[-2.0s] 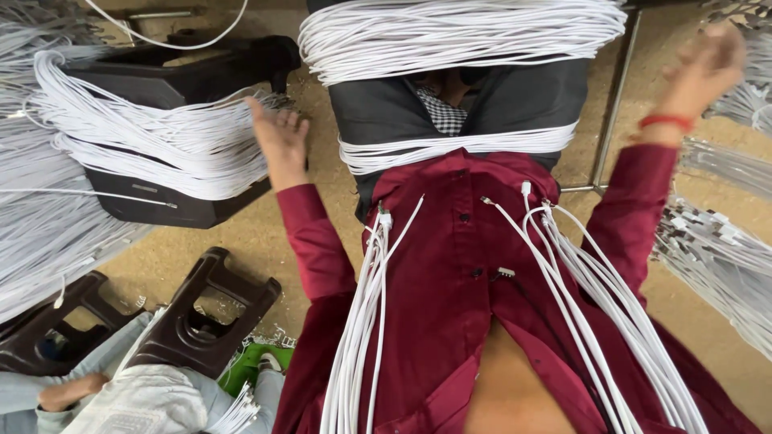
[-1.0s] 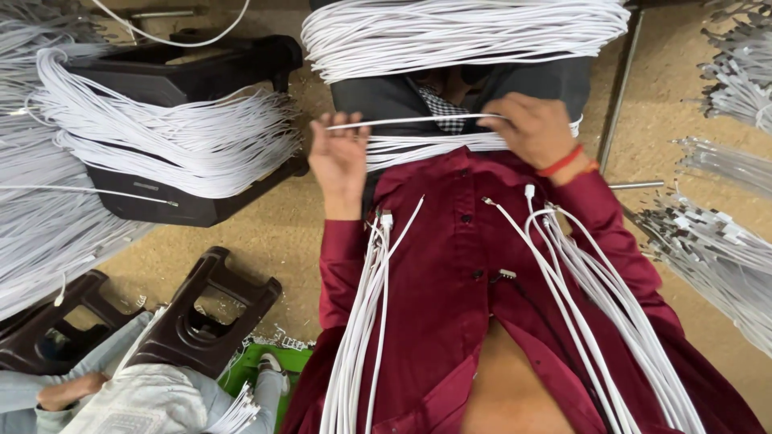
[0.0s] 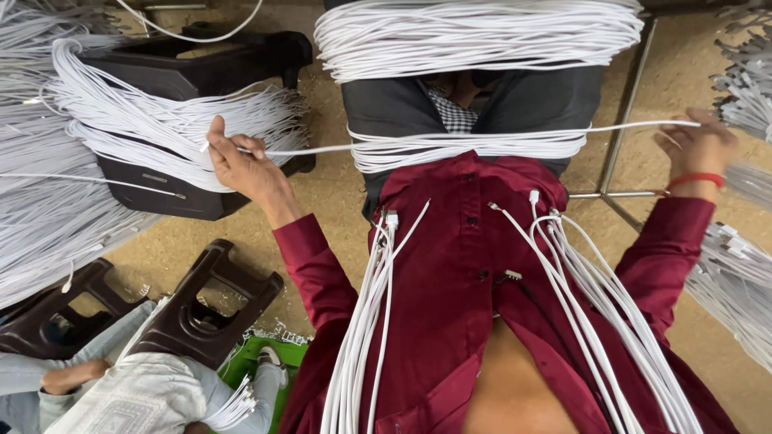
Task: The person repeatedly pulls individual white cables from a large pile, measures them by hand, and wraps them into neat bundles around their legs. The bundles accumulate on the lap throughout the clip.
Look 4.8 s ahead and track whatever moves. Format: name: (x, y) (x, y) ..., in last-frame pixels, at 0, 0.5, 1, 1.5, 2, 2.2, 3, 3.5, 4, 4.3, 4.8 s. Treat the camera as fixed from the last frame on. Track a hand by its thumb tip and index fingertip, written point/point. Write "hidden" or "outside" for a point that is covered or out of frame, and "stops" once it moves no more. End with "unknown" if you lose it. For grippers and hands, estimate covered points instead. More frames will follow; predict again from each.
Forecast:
white USB cable: (464, 137) (459, 135) (496, 114) (480, 150) (471, 147) (472, 148) (466, 148) stops
left hand: (209, 139)/(220, 122) (240, 115)/(241, 97) (343, 44)/(359, 48) (387, 2)/(408, 12) outside outside outside outside outside outside outside
right hand: (711, 123)/(697, 112) (721, 151)/(721, 151) (731, 79)/(708, 73) (595, 33)/(571, 32) (546, 46)/(526, 46) (543, 44)/(521, 48) outside outside stops

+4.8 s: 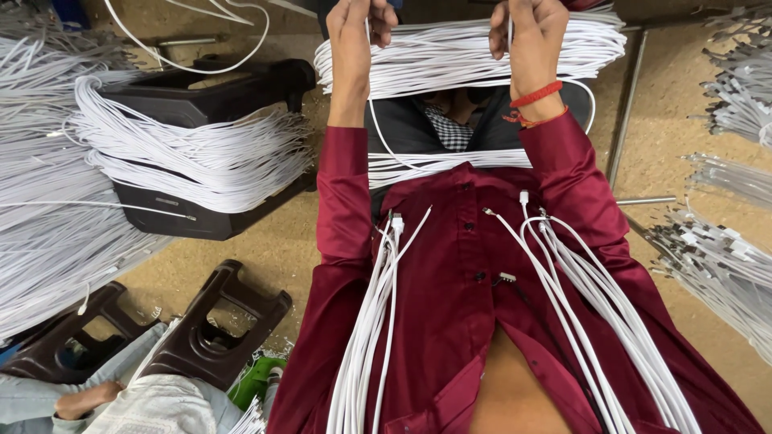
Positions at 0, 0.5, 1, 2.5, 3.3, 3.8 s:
white USB cable: (458, 160) (459, 160) (458, 161) (471, 37) hidden hidden
left hand: outside/(380, 9) outside/(381, 9) outside/(381, 7) (208, 123)/(225, 106) (401, 119)/(404, 107) (303, 140)/(318, 138)
right hand: outside/(503, 23) outside/(499, 10) outside/(499, 12) outside (459, 150)/(462, 144) (532, 135)/(544, 133)

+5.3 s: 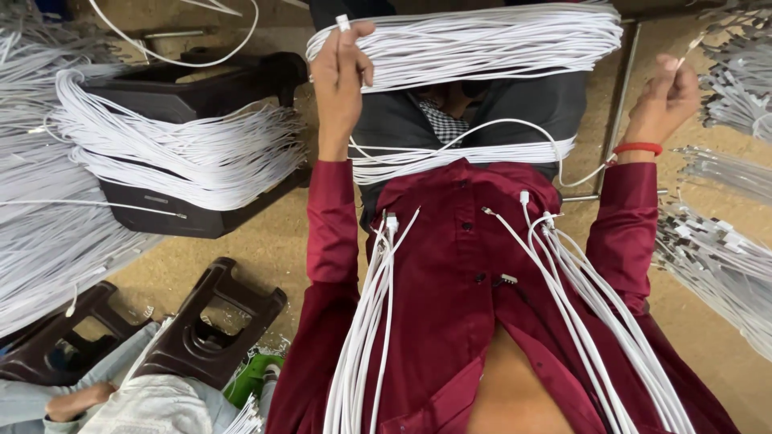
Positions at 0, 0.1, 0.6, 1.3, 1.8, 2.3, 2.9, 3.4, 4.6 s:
white USB cable: (492, 122) (495, 122) (463, 151) (455, 151) stops
left hand: (344, 35)/(368, 29) (357, 27)/(380, 21) outside outside/(374, 18) outside/(376, 6) outside/(377, 15) outside/(374, 12) outside/(368, 13) outside/(366, 12)
right hand: (669, 65)/(661, 62) (671, 52)/(657, 47) (549, 49)/(528, 43) (514, 33)/(497, 33) outside/(503, 18) outside/(499, 16) outside/(497, 4) outside/(495, 8) outside

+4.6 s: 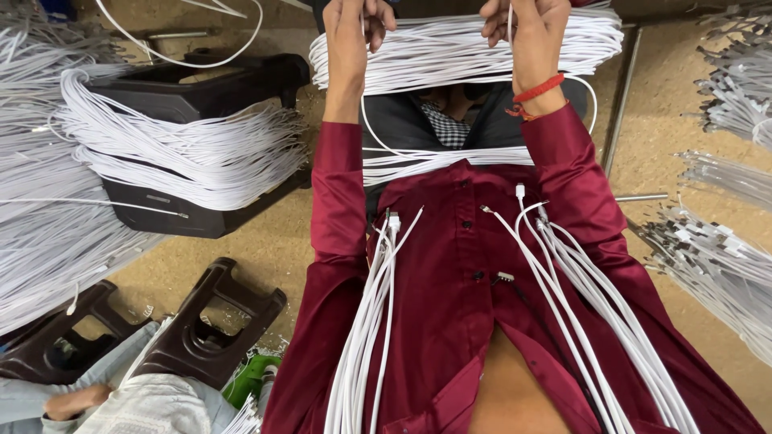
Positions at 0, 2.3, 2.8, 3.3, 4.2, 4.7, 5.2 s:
white USB cable: (456, 154) (470, 46) hidden hidden hidden hidden hidden
white USB cable: hidden hidden (458, 152) (431, 120) (458, 137) (461, 168) (504, 140)
left hand: outside/(369, 15) (160, 115)/(171, 87) (286, 111)/(280, 108) (383, 124)/(407, 138) (242, 159)/(254, 149) (149, 197)/(147, 163) (324, 44)/(354, 43)
right hand: outside/(497, 3) outside (459, 146)/(464, 140) (460, 125)/(466, 117) (677, 115)/(678, 112) (717, 123)/(708, 120) (754, 79)/(734, 77)

